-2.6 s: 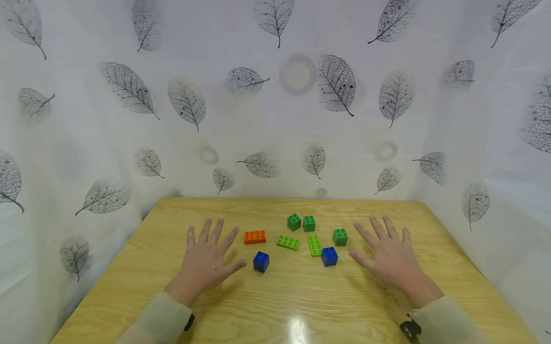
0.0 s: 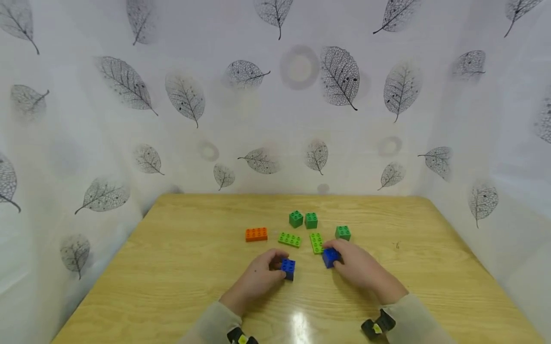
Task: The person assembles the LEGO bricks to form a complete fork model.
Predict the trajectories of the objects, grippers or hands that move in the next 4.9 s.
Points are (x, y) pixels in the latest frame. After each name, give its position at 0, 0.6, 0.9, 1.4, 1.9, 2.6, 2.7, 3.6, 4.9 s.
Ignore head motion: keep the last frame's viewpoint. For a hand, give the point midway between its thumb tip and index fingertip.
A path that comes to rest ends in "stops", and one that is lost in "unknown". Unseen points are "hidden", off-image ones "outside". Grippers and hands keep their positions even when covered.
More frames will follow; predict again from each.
blue square LEGO brick: (331, 257) (323, 261) (314, 262) (301, 261) (297, 265) stops
left hand: (288, 265) (291, 269) (293, 273) (294, 273) (294, 273) (295, 273) (295, 273) (293, 260) (292, 262)
right hand: (328, 253) (319, 258) (310, 258) (299, 259) (294, 262) stops

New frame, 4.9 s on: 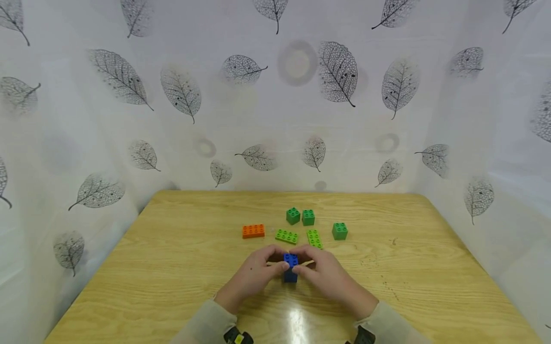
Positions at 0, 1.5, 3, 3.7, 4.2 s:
blue square LEGO brick: (290, 275) (292, 273) (213, 251) (183, 244) (173, 242)
blue square LEGO brick: (291, 263) (291, 262) (210, 241) (180, 234) (169, 232)
left hand: (289, 259) (292, 264) (208, 242) (177, 237) (167, 234)

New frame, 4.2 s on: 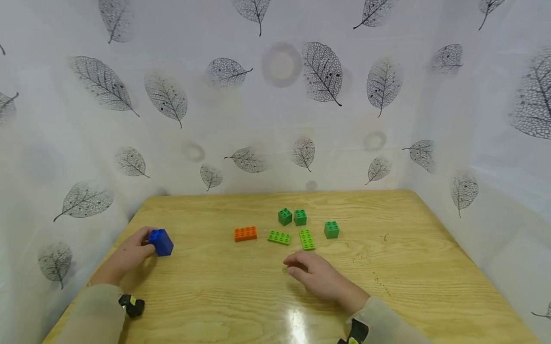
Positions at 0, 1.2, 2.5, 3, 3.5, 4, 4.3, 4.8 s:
lime green flat LEGO plate: (279, 237) (279, 237) (279, 238) (279, 246) (275, 257) (273, 269) (272, 271) (273, 274)
lime green flat LEGO plate: (307, 240) (307, 240) (305, 237) (306, 240) (305, 246) (302, 261) (299, 270) (299, 273)
left hand: (157, 240) (212, 231) (277, 239) (275, 247) (271, 258) (270, 270) (269, 274) (270, 277)
right hand: (285, 266) (297, 253) (304, 236) (305, 237) (307, 246) (304, 260) (302, 268) (300, 272)

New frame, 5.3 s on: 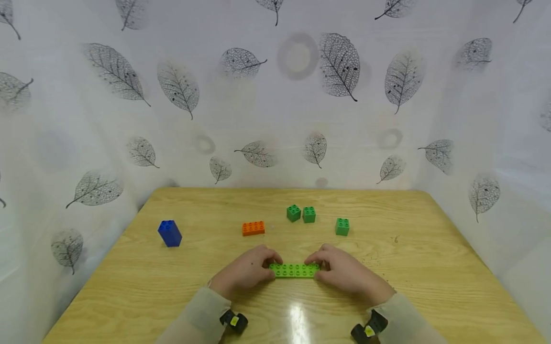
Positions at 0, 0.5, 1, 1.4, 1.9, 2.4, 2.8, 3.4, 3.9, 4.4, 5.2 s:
green square LEGO brick: (342, 226) (342, 226) (342, 226) (342, 226) (342, 226) (341, 226) (340, 230) (337, 237) (334, 241) (319, 254) (315, 263)
right hand: (309, 270) (310, 269) (310, 265) (319, 249) (340, 222) (340, 223) (338, 227) (336, 232) (332, 237) (318, 251) (312, 262)

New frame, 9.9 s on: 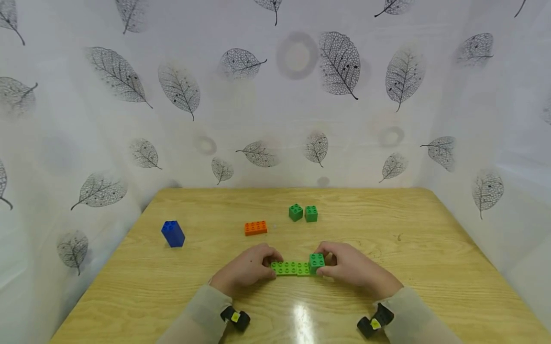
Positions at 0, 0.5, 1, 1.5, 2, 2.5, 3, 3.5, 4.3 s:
green square LEGO brick: (311, 213) (311, 213) (311, 213) (311, 213) (311, 213) (310, 222) (308, 232) (300, 247) (296, 262)
right hand: (314, 267) (312, 262) (319, 239) (321, 219) (314, 211) (310, 220) (308, 228) (300, 243) (296, 261)

